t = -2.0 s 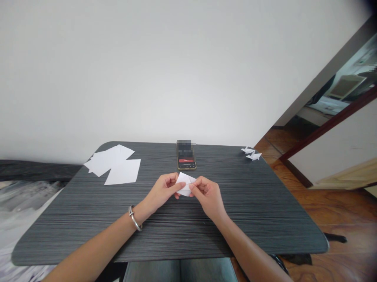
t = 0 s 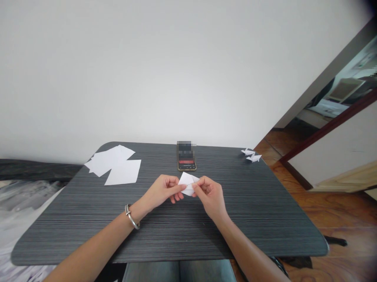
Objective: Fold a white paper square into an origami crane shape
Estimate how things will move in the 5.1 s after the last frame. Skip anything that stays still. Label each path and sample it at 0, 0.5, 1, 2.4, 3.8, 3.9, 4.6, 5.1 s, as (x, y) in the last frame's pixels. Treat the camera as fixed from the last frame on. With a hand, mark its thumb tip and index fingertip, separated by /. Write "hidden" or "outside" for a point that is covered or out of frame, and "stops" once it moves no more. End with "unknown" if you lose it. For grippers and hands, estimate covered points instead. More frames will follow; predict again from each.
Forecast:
left hand: (190, 187)/(182, 193) (185, 180)/(184, 194) (189, 186)/(183, 196) (189, 185)/(187, 193) (187, 189)/(184, 194) (187, 189)/(183, 194) (186, 190)/(183, 193) (179, 186)/(181, 191)
right hand: (192, 184)/(196, 190) (192, 184)/(196, 190) (192, 184)/(196, 190) (189, 184)/(186, 187) (187, 189)/(183, 194) (188, 188)/(183, 193) (187, 187)/(188, 195) (190, 185)/(189, 191)

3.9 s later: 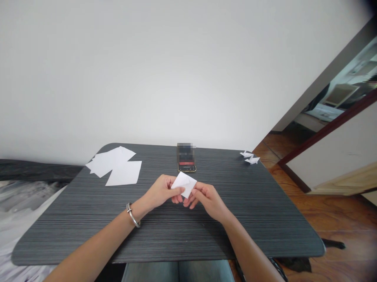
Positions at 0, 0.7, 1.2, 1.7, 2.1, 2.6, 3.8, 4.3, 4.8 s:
left hand: (188, 189)/(184, 195) (187, 190)/(184, 194) (180, 186)/(182, 192) (186, 189)/(184, 194) (183, 187)/(181, 192) (182, 179)/(184, 196) (186, 189)/(180, 192) (189, 189)/(184, 195) (191, 194)/(186, 196)
right hand: (189, 189)/(184, 194) (188, 188)/(189, 196) (190, 186)/(190, 192) (187, 190)/(188, 197) (188, 189)/(187, 198) (188, 187)/(189, 193) (193, 184)/(195, 177) (190, 186)/(193, 190) (191, 186)/(194, 190)

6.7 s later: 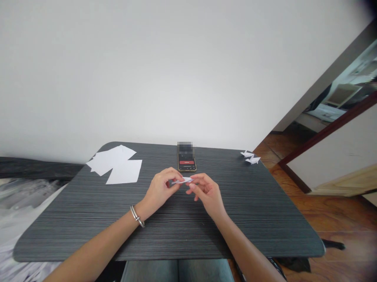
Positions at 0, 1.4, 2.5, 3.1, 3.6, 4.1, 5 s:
left hand: (181, 182)/(184, 184) (187, 186)/(188, 172) (192, 192)/(186, 196) (191, 192)/(186, 197) (191, 194)/(187, 197) (187, 198)/(193, 194) (191, 189)/(190, 197)
right hand: (190, 185)/(191, 179) (194, 180)/(195, 186) (194, 182)/(196, 189) (194, 182)/(196, 190) (195, 181)/(197, 189) (196, 181)/(198, 188) (191, 183)/(191, 186)

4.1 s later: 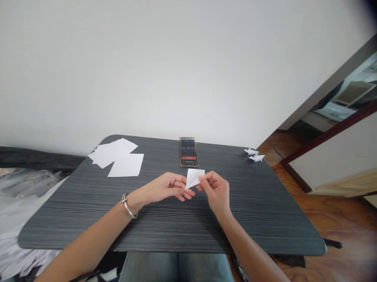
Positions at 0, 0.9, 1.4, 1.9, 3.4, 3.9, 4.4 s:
folded white origami paper: (194, 177) (191, 176) (191, 178) (191, 178) (185, 180) (191, 185) (190, 186)
left hand: (190, 193)/(196, 189) (194, 185)/(192, 192) (196, 187)/(192, 193) (195, 188)/(192, 194) (183, 189)/(181, 193) (189, 189)/(184, 189) (188, 182)/(182, 180)
right hand: (199, 176)/(201, 183) (194, 178)/(193, 182) (193, 178)/(196, 188) (193, 179)/(195, 189) (192, 184)/(189, 190) (191, 183)/(193, 185) (192, 182)/(193, 182)

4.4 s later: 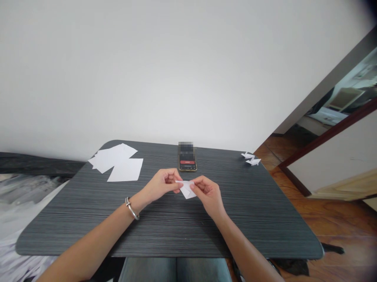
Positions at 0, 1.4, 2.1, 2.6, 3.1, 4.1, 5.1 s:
left hand: (186, 185)/(181, 184) (186, 185)/(184, 186) (186, 186)/(183, 185) (185, 186)/(184, 182) (185, 183)/(182, 187) (186, 188)/(184, 190) (184, 185)/(182, 192)
right hand: (190, 186)/(190, 186) (192, 188)/(189, 193) (188, 186)/(187, 189) stops

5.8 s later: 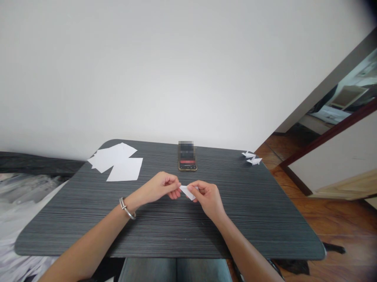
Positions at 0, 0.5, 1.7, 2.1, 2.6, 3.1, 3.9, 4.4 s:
left hand: (184, 185)/(180, 193) (184, 181)/(181, 193) (183, 184)/(182, 191) (187, 189)/(181, 192) (184, 185)/(179, 189) (189, 189)/(182, 193) (189, 187)/(182, 192) (191, 192)/(182, 193)
right hand: (188, 187)/(185, 191) (187, 187)/(185, 191) (187, 188)/(184, 193) (186, 188)/(184, 191) (189, 185)/(188, 190) (188, 186)/(186, 191) (192, 186)/(190, 191) (195, 185)/(193, 194)

